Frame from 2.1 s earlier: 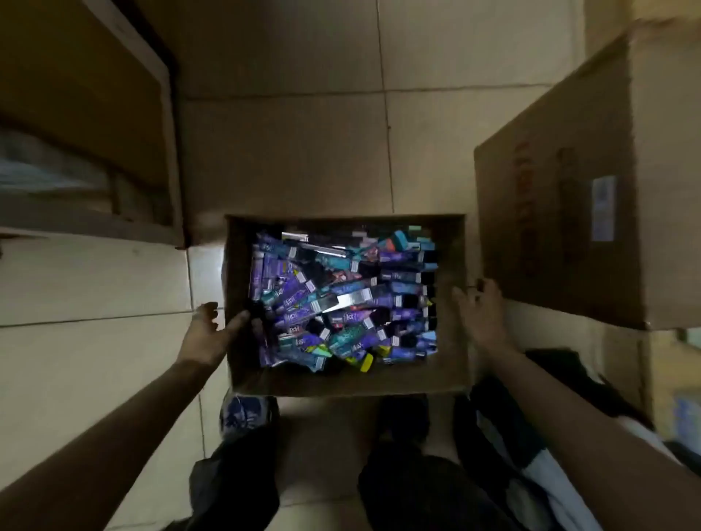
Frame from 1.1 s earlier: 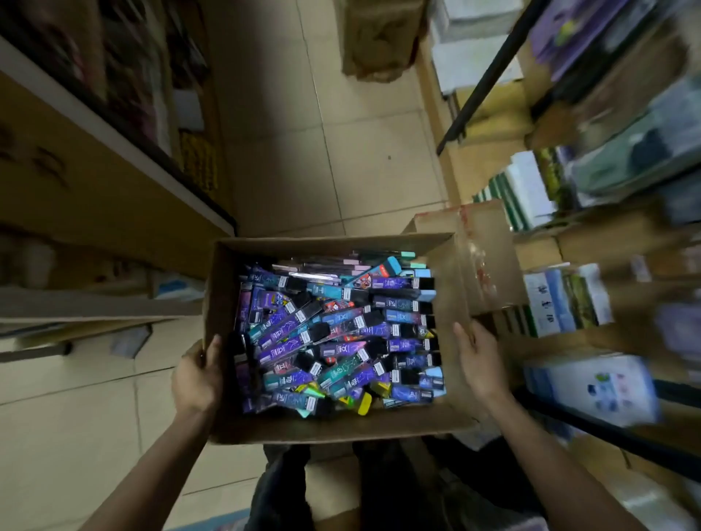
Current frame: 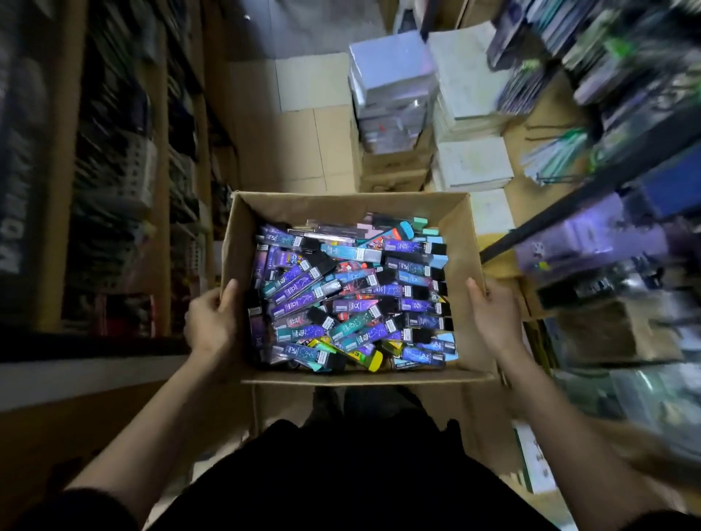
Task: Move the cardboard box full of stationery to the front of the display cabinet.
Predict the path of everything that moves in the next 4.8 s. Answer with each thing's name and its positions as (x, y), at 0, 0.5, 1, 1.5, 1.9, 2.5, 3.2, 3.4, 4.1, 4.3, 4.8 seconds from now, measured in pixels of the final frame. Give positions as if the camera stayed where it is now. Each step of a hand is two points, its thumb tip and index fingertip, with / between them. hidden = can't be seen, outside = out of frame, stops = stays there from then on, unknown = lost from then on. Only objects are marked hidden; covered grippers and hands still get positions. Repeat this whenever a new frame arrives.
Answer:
open cardboard box of stationery: (356, 289) (332, 99) outside outside outside outside outside outside outside outside outside
left hand: (231, 279)/(238, 302) (221, 105)/(231, 136) outside outside outside outside outside outside outside outside outside
right hand: (469, 280)/(472, 304) (426, 75)/(428, 80) outside outside outside outside outside outside outside outside outside

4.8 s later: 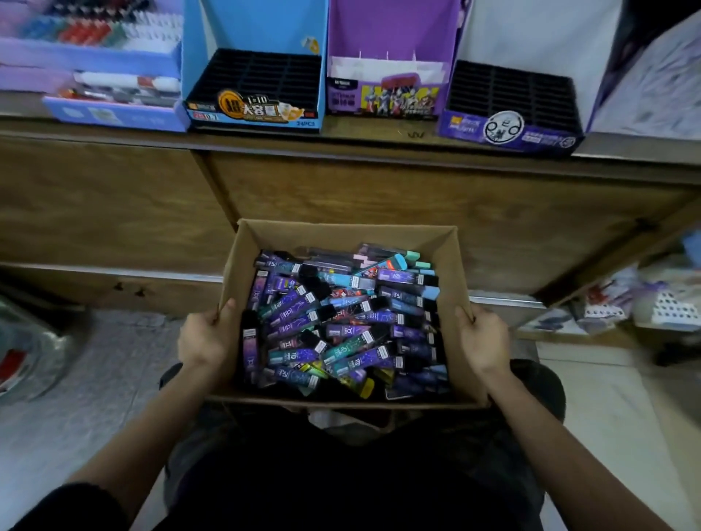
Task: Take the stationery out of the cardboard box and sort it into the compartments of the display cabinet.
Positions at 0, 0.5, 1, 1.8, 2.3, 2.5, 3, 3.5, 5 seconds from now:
open cardboard box of stationery: (346, 317) (346, 305) (344, 290) stops
left hand: (231, 300)/(228, 324) (257, 288)/(239, 270) (317, 322)/(295, 275) (317, 313)/(288, 285) (310, 315)/(285, 299) (306, 317)/(286, 302) (295, 314)/(282, 296) (311, 303)/(307, 291) (359, 159)/(352, 154)
right hand: (459, 309)/(459, 327) (457, 303)/(465, 295) (364, 297)/(372, 282) (356, 321)/(359, 302) (347, 347)/(352, 301) (352, 349)/(352, 305) (340, 336)/(347, 305) (356, 330)/(345, 306) (408, 132)/(411, 131)

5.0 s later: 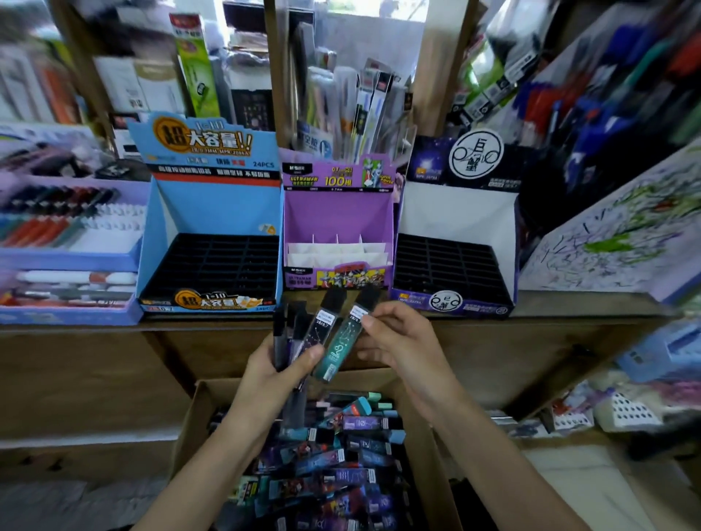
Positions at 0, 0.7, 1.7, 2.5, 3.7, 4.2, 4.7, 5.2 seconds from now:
green pencil lead case: (346, 334) (417, 206) (407, 216) stops
black and pink pencil lead case: (321, 325) (310, 291) (359, 286) (444, 204) (426, 217) stops
purple pencil lead case: hidden hidden hidden hidden (318, 349) (333, 349) (390, 297) (451, 216)
purple pencil lead case: hidden hidden hidden hidden hidden (311, 358) (322, 343) (338, 306)
purple and teal pencil lead case: hidden hidden hidden hidden hidden (293, 344) (306, 320) (317, 285)
left hand: (319, 350)/(312, 340) (313, 316)/(309, 307) (362, 309)/(354, 305) (321, 291)/(327, 293) (330, 315)/(333, 315) (336, 354)/(331, 349) (325, 317)/(337, 322) (339, 285)/(351, 287)
right hand: (363, 321)/(365, 320) (426, 203)/(429, 197) (367, 281)/(364, 279) (450, 200)/(458, 192) (331, 295)/(331, 294) (351, 303)/(334, 303) (403, 281)/(409, 290) (456, 208)/(457, 204)

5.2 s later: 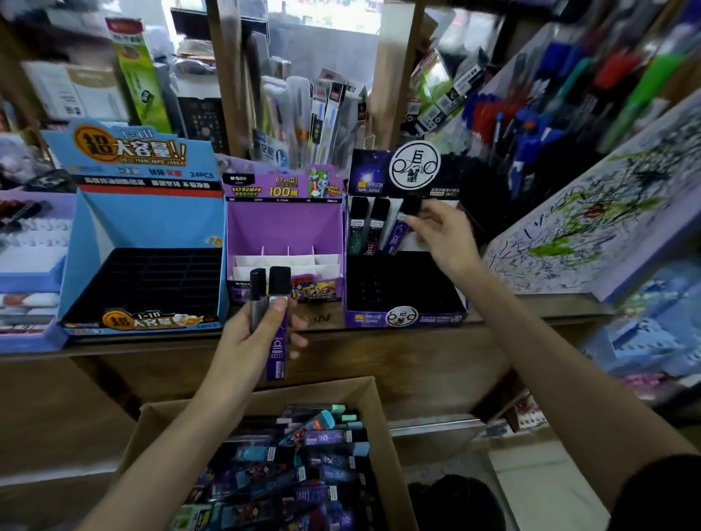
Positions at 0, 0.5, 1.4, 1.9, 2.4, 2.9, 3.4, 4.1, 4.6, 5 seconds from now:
purple pencil lead case: (278, 323) (278, 328) (318, 339) (417, 225) (410, 228) stops
purple and teal pencil lead case: (257, 301) (259, 306) (297, 313) (267, 303) (286, 314) (367, 293) (454, 216) (430, 226) (421, 229) (423, 232)
left hand: (280, 301)/(295, 302) (282, 305)/(296, 308) (322, 318)/(336, 319) (295, 298)/(294, 324) (294, 309)/(297, 309) (377, 287)/(380, 277) (400, 226)/(413, 194) (396, 229)/(413, 196) (399, 228)/(414, 195) (295, 422)/(309, 398)
right hand: (405, 218)/(405, 214) (397, 221)/(391, 215) (329, 296)/(323, 304) (441, 201)/(439, 194) (421, 211)/(421, 203) (396, 246)/(393, 240) (474, 198)/(480, 195) (446, 212)/(443, 205) (433, 218)/(436, 213) (383, 381)/(375, 376)

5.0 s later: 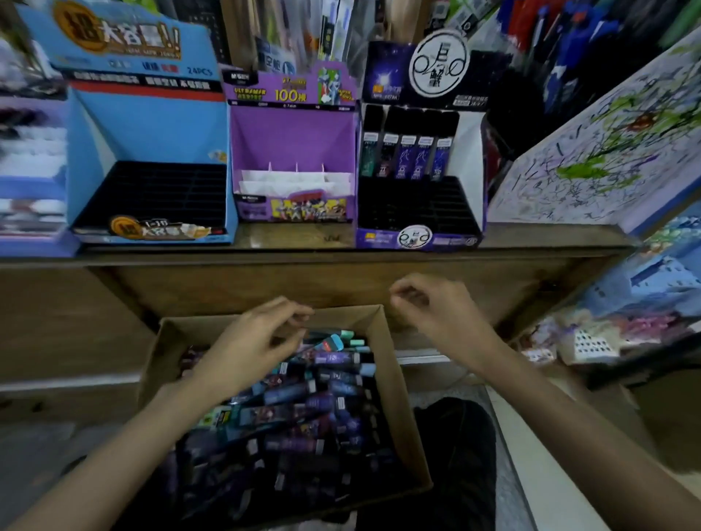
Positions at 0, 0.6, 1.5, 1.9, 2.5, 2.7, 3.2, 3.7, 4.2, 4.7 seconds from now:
blue-grey pencil lead case: hidden hidden hidden hidden hidden hidden hidden (345, 335) (384, 292) (496, 155)
violet pencil lead case: hidden hidden hidden hidden hidden hidden (307, 389) (296, 380) (330, 299) (348, 214)
blue pencil lead case: hidden hidden hidden (288, 392) (270, 395) (269, 397) (261, 365) (238, 358) (259, 288) (269, 198)
left hand: (305, 333)/(318, 312) (296, 446)/(293, 404) (354, 441)/(352, 416) (298, 401)/(284, 388) (280, 408)/(266, 421) (280, 410)/(269, 420) (278, 367)/(277, 385) (263, 363)/(263, 392) (289, 289)/(293, 320) (301, 196)/(306, 224)
right hand: (392, 298)/(385, 294) (360, 440)/(343, 390) (408, 396)/(397, 404) (357, 398)/(355, 376) (354, 418)/(345, 398) (353, 416)/(348, 395) (303, 403)/(303, 382) (321, 333)/(328, 345) (375, 298)/(367, 259) (500, 164)/(509, 155)

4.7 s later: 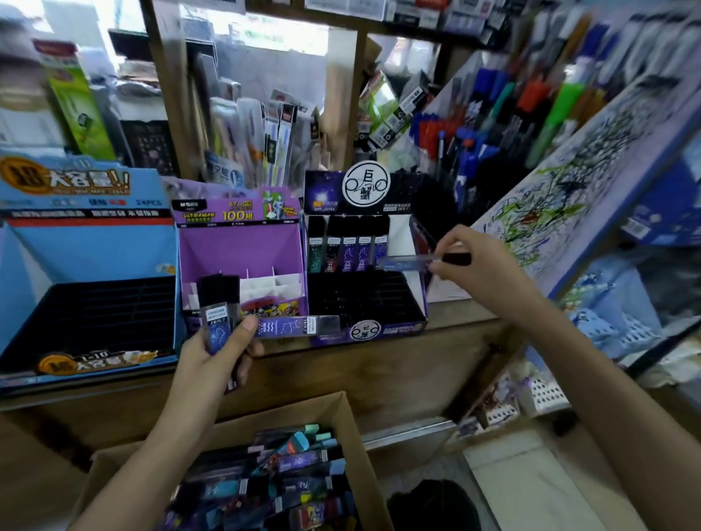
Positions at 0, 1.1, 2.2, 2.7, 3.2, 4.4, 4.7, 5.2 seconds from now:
blue-grey pencil lead case: (422, 262) (399, 237) (394, 243) (394, 243) (394, 243) (394, 243) (394, 243) hidden
violet pencil lead case: (298, 326) (290, 321) (295, 301) (354, 242) (322, 243) (310, 248) stops
blue pencil lead case: (218, 323) (210, 316) (206, 304) (216, 320) (197, 326) (236, 338) (295, 302) (334, 244)
dark purple pencil lead case: hidden hidden hidden hidden hidden hidden (247, 348) (226, 328)
left hand: (251, 317)/(257, 342) (244, 313)/(249, 330) (246, 295)/(260, 314) (238, 317)/(253, 330) (217, 320)/(232, 337) (266, 352)/(262, 349) (236, 311)/(282, 337) (230, 330)/(232, 322)
right hand: (428, 263)/(434, 255) (396, 228)/(395, 211) (319, 296)/(316, 278) (360, 214)/(367, 214) (315, 238)/(317, 229) (242, 321)/(246, 317) (304, 279)/(306, 277) (333, 240)/(337, 226)

